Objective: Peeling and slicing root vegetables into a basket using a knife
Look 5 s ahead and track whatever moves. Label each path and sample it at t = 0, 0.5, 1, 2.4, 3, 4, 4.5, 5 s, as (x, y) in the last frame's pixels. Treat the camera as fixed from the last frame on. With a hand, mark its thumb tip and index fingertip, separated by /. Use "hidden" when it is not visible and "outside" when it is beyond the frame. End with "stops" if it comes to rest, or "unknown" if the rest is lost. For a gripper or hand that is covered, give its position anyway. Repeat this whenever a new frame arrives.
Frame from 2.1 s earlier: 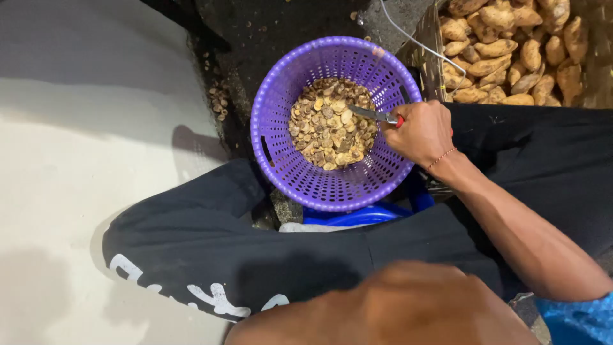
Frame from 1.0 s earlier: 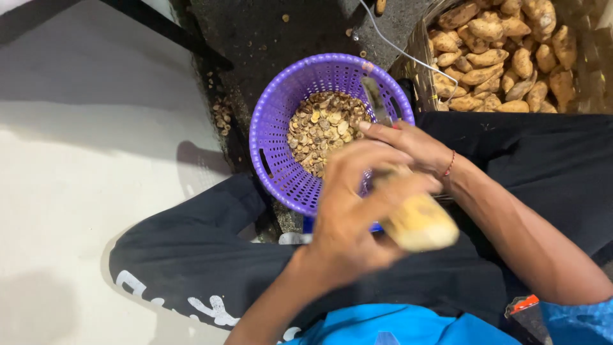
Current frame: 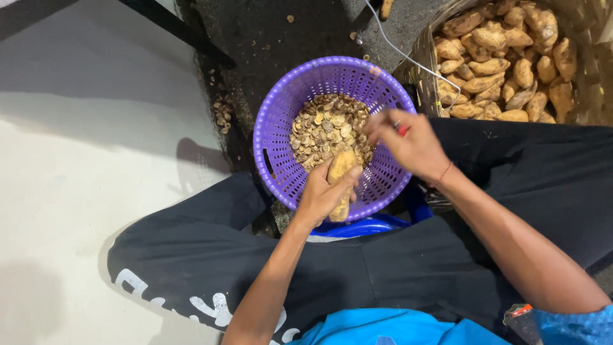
red-handled knife: (397, 127) (400, 131) (380, 167) (382, 171) (380, 174) (372, 157) (535, 63) outside
long yellowish sweet potato: (341, 184) (348, 188) (347, 187) (352, 178) (353, 181) (354, 174) (443, 77) outside
left hand: (358, 173)/(353, 166) (370, 178)/(359, 174) (367, 184)/(358, 183) (367, 189)/(356, 183) (366, 191)/(358, 186) (367, 192)/(350, 165) (332, 157)/(326, 142) (356, 169)/(361, 167)
right hand: (369, 124)/(367, 130) (384, 133)/(395, 141) (375, 160)/(381, 161) (371, 166)/(380, 169) (373, 168)/(377, 169) (350, 168)/(358, 165) (473, 80)/(469, 50) outside

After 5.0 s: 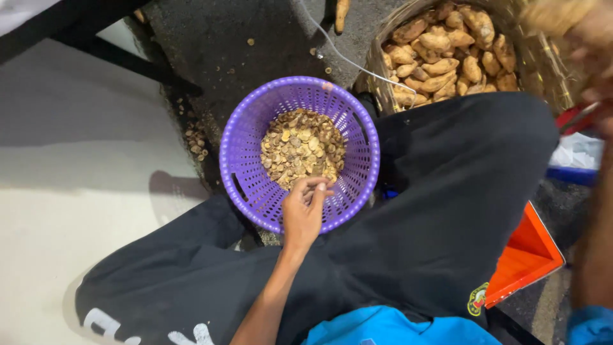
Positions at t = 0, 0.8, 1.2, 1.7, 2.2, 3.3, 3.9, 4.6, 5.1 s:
red-handled knife: (579, 115) outside (504, 157) (458, 152) (423, 148) (450, 70) (371, 133) (342, 159) (347, 154)
short plump sweet potato: hidden hidden hidden hidden hidden (397, 67) (309, 182) (315, 193) (323, 196)
left hand: (322, 186)/(327, 182) (328, 200)/(332, 201) (335, 205)/(337, 202) (348, 207)/(350, 207) (348, 202)/(351, 203) (323, 175)/(338, 166) (335, 190)/(313, 166) (325, 186)/(329, 177) (303, 174)/(332, 183)
right hand: (590, 41)/(574, 30) outside (486, 135)/(484, 139) (420, 158)/(424, 140) (420, 154)/(422, 148) (412, 100)/(388, 75) (338, 140)/(335, 134) (310, 179)/(309, 164) (314, 172)/(321, 164)

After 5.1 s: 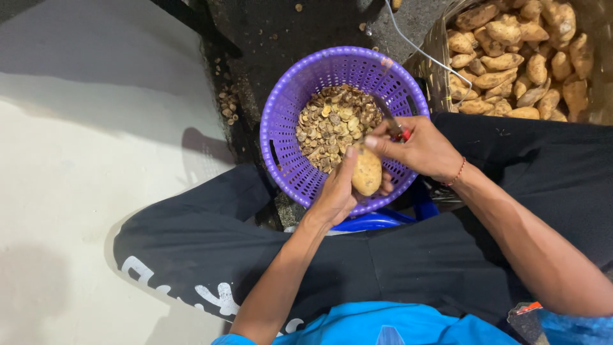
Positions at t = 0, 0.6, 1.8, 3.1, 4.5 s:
red-handled knife: (399, 131) (469, 79) (384, 161) (412, 126) (385, 165)
short plump sweet potato: (366, 171) (360, 167) (352, 162) (362, 185) (356, 170)
left hand: (350, 144)/(377, 159) (383, 175)/(377, 166) (378, 178)/(364, 153) (387, 206)/(380, 185) (371, 183)/(360, 162)
right hand: (361, 144)/(367, 138) (439, 79)/(436, 86) (378, 152)/(388, 153) (404, 131)/(422, 128) (375, 164)/(391, 158)

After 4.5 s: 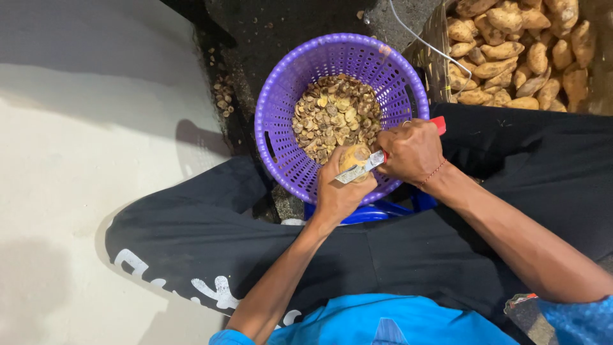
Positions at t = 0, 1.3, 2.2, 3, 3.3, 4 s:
red-handled knife: (383, 157) (379, 161) (401, 128) (381, 159) (381, 160) (404, 130)
short plump sweet potato: (354, 162) (350, 160) (359, 176) (348, 158) (349, 161) (354, 167)
left hand: (370, 175)/(359, 155) (376, 175)/(350, 148) (383, 188)/(358, 158) (367, 177)/(358, 151) (371, 177)/(356, 152) (371, 182)/(357, 158)
right hand: (374, 156)/(390, 149) (373, 156)/(385, 157) (392, 131)/(412, 131) (373, 155)/(385, 154) (371, 158)/(386, 154) (392, 137)/(414, 135)

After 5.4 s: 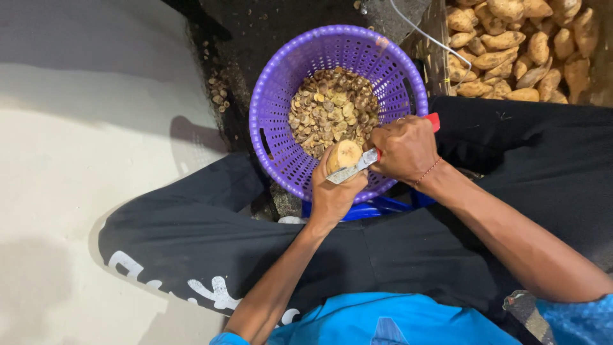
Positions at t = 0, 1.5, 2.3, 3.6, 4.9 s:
red-handled knife: (377, 154) (384, 146) (390, 142) (380, 151) (377, 162)
short plump sweet potato: (344, 159) (346, 164) (352, 172) (359, 168) (344, 160)
left hand: (364, 175)/(352, 151) (370, 172)/(355, 152) (376, 185)/(367, 165) (381, 180)/(371, 159) (362, 173)/(348, 149)
right hand: (369, 151)/(382, 148) (374, 145)/(391, 142) (382, 138)/(395, 139) (376, 150)/(395, 150) (370, 159)/(385, 155)

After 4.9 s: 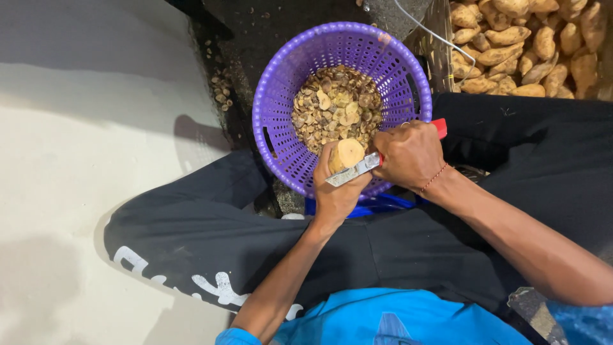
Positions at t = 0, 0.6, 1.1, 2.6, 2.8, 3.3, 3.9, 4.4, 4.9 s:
red-handled knife: (379, 159) (386, 148) (381, 161) (377, 148) (379, 147) (382, 145) (419, 109) (399, 114) (393, 144)
short plump sweet potato: (346, 158) (345, 159) (348, 157) (348, 161) (348, 162) (352, 164) (352, 167) (343, 145) (361, 159)
left hand: (364, 171)/(350, 147) (366, 167)/(345, 142) (373, 169)/(338, 144) (368, 170)/(339, 148) (369, 168)/(343, 150) (375, 175)/(349, 153) (378, 179)/(352, 151) (370, 155)/(337, 125) (382, 175)/(359, 130)
right hand: (373, 157)/(388, 153) (378, 144)/(391, 148) (372, 156)/(387, 156) (369, 147)/(382, 147) (370, 147)/(384, 144) (375, 145)/(387, 143) (411, 116)/(421, 117) (374, 120)/(380, 138) (367, 166)/(357, 137)

